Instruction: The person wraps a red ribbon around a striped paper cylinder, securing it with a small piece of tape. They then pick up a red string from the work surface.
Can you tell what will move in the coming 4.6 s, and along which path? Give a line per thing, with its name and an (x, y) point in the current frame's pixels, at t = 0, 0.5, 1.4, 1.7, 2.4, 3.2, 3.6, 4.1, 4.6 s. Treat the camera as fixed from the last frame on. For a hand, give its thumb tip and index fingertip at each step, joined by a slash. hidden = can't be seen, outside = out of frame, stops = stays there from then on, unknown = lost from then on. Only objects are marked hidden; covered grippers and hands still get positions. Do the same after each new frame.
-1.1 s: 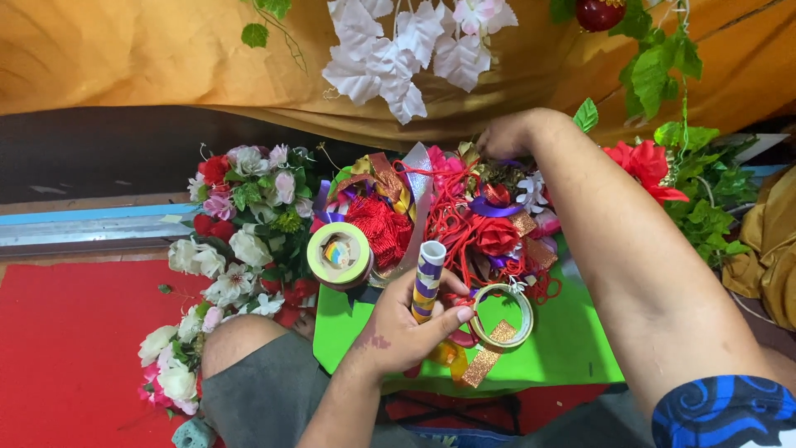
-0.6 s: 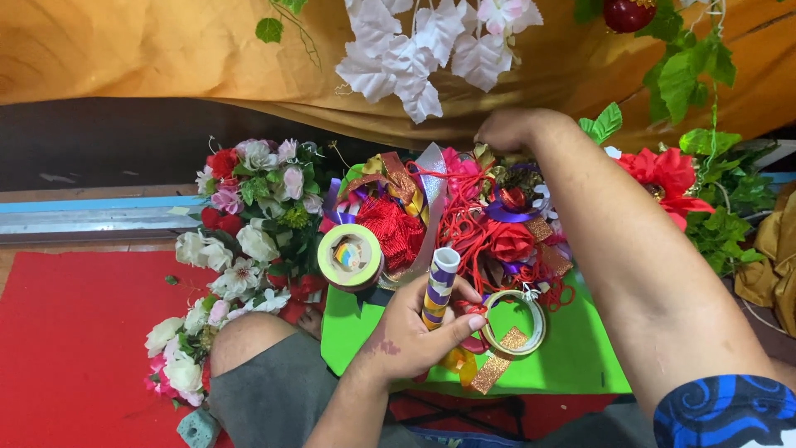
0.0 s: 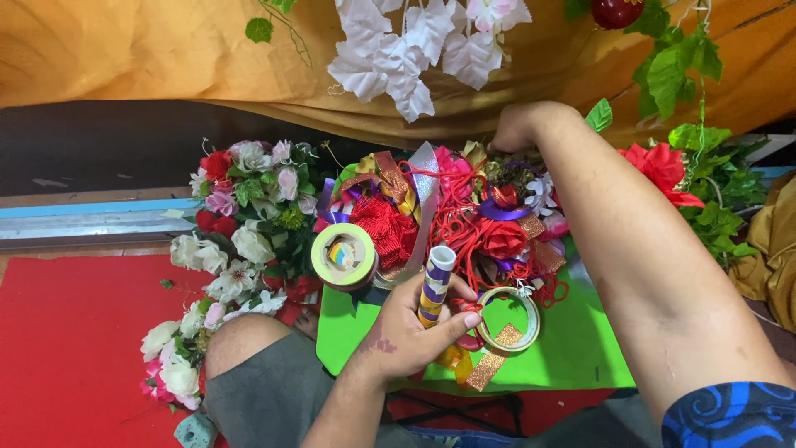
purple and yellow striped paper cylinder: (430, 302) (431, 301) (386, 300) (389, 305) (431, 302) (354, 303) (318, 310) (319, 311) (393, 290)
red string: (469, 307) (467, 307) (439, 285) (446, 288) (465, 292) (391, 277) (346, 276) (363, 284) (564, 330)
left hand: (478, 318)/(471, 304) (477, 317)/(470, 303) (405, 278)/(412, 264) (414, 279)/(424, 264) (469, 305)/(481, 283) (348, 266)/(358, 265) (279, 280)/(304, 287) (273, 281)/(309, 285) (431, 290)/(434, 283)
right hand: (492, 152)/(511, 153) (490, 149)/(512, 153) (467, 297)/(456, 280) (482, 264)/(475, 256) (475, 289)/(472, 275) (512, 274)/(508, 263) (549, 245)/(546, 252) outside/(744, 312) outside/(743, 366)

